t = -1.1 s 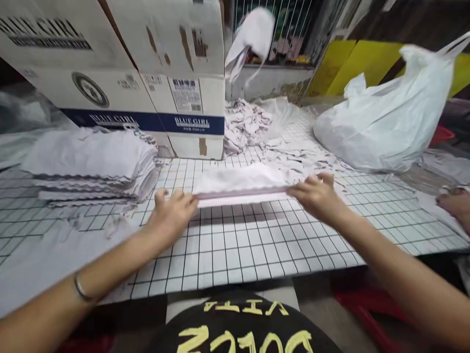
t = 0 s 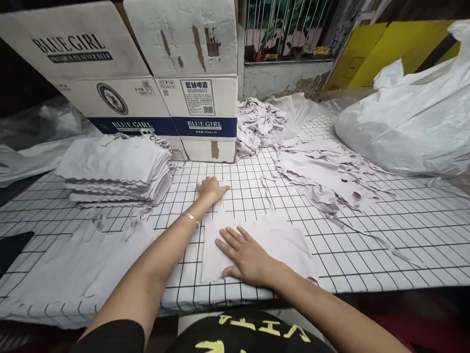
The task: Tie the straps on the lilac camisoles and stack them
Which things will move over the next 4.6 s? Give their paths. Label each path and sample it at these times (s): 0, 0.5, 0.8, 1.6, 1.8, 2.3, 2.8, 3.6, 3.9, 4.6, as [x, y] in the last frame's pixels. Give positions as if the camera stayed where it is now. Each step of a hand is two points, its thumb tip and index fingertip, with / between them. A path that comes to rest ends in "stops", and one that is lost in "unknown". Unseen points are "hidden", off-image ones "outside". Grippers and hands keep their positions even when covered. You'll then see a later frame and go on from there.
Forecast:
lilac camisole: [257, 248] [259, 246] [255, 247] [247, 255] [246, 252] [246, 250] [251, 250] [247, 252] stops
left hand: [230, 186]/[220, 186] [231, 168]/[226, 167] [228, 164]/[225, 161] [236, 195]/[238, 207] [237, 198]/[238, 201] [234, 194]/[234, 201] [240, 235]/[237, 233] [241, 233]/[239, 238] [240, 232]/[238, 238] [238, 233]/[231, 238]
right hand: [221, 276]/[215, 240] [222, 276]/[215, 241] [226, 256]/[220, 235] [241, 215]/[238, 209] [243, 208]/[240, 206] [238, 215]/[235, 219] [249, 215]/[254, 215] [243, 229]/[249, 231] [243, 230]/[248, 232] [239, 224]/[244, 224]

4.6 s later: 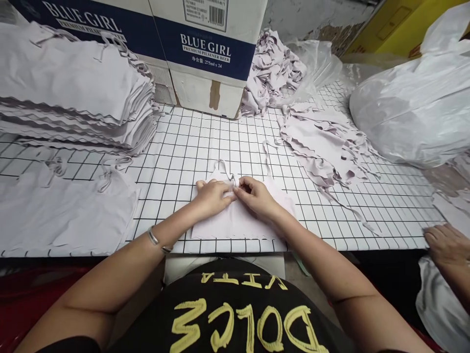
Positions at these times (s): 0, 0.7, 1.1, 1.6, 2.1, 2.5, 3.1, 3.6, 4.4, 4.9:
left hand: [234, 197]/[226, 201] [273, 261]/[286, 230] [277, 263]/[286, 230] [277, 182]/[291, 183] [288, 188]/[298, 191] [277, 179]/[284, 179] [274, 173]/[277, 178] [263, 206]/[258, 205] stops
right hand: [237, 188]/[242, 189] [256, 163]/[265, 162] [278, 115]/[280, 124] [315, 193]/[302, 186] [279, 213]/[271, 213] [282, 235]/[286, 220] [291, 233]/[288, 236] [287, 197]/[286, 193] [269, 199]/[269, 196] [267, 194]/[270, 189]

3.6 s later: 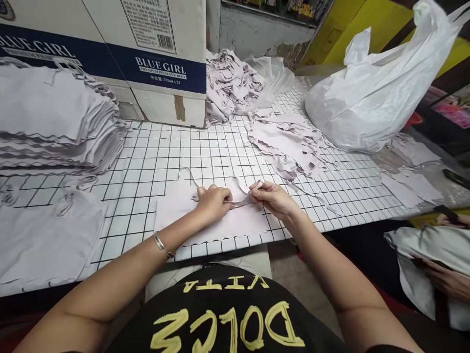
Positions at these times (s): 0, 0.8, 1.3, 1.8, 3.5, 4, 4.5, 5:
lilac camisole: [211, 214] [211, 214] [213, 215] [211, 215] outside outside hidden hidden
lilac camisole: [285, 145] [285, 145] [285, 145] [285, 145] [285, 145] [285, 145] [294, 143] [300, 143]
left hand: [235, 204]/[231, 205] [235, 201]/[231, 206] [236, 201]/[232, 206] [207, 185]/[197, 189] outside outside unknown
right hand: [251, 193]/[252, 189] [237, 196]/[238, 195] [234, 193]/[238, 187] [225, 180]/[232, 180] [71, 198]/[66, 196] [95, 258]/[99, 236] [267, 142]/[274, 136] [308, 123]/[307, 126]

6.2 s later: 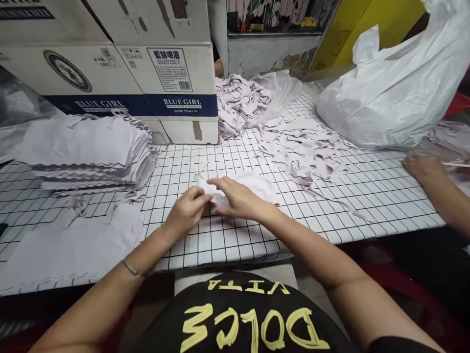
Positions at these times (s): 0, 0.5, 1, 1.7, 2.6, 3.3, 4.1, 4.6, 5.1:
lilac camisole: [242, 193] [220, 161] [234, 183] [243, 163] [224, 109] [224, 209] [240, 213] [220, 227] [236, 225]
left hand: [204, 201]/[211, 198] [224, 192]/[224, 194] [235, 194]/[231, 194] [220, 166]/[226, 166] unknown
right hand: [216, 207]/[212, 185] [225, 116]/[226, 112] [243, 214]/[246, 218] [245, 160]/[250, 156] [272, 103]/[280, 96] [277, 213]/[275, 211] [292, 224]/[289, 221] [245, 234]/[240, 219] [217, 168]/[217, 166]

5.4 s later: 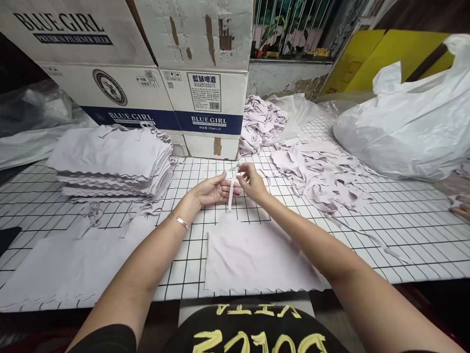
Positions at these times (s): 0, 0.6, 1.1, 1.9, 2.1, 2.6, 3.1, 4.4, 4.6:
lilac camisole: [258, 255] [255, 255] [259, 259] [253, 261] [253, 262] [252, 261] [241, 256] [259, 256] [260, 260]
left hand: [227, 171]/[236, 187] [231, 164]/[233, 163] [240, 193]/[249, 191] [242, 241]/[239, 244] [242, 241]/[238, 245] [242, 243]/[238, 246] [224, 246]/[216, 232] [296, 220]/[306, 219] [297, 216]/[306, 212]
right hand: [236, 178]/[238, 174] [224, 208]/[229, 210] [241, 207]/[243, 208] [244, 234]/[251, 237] [246, 235]/[252, 238] [246, 238]/[250, 241] [258, 231]/[259, 224] [317, 240]/[303, 232] [304, 264]/[289, 253]

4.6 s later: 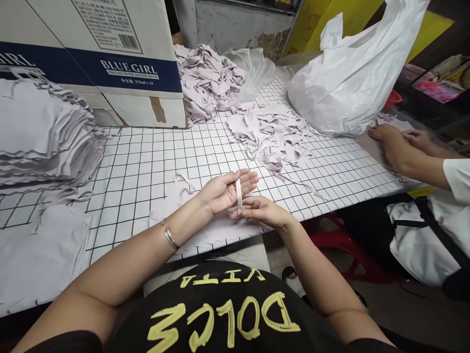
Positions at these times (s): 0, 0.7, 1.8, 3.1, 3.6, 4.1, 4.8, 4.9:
lilac camisole: [206, 221] [206, 218] [206, 221] [205, 222] [206, 222] [207, 220] [214, 218] [213, 215]
left hand: [241, 175]/[249, 170] [225, 207]/[220, 203] [224, 208]/[219, 210] [224, 208]/[219, 213] [223, 208]/[218, 213] [226, 209]/[220, 213] [168, 224]/[157, 227] [166, 233]/[153, 239]
right hand: [243, 215]/[234, 209] [247, 191]/[249, 191] [230, 202]/[229, 198] [232, 205]/[232, 203] [227, 205]/[226, 201] [223, 204]/[226, 189] [255, 205]/[266, 203] [258, 212]/[268, 214]

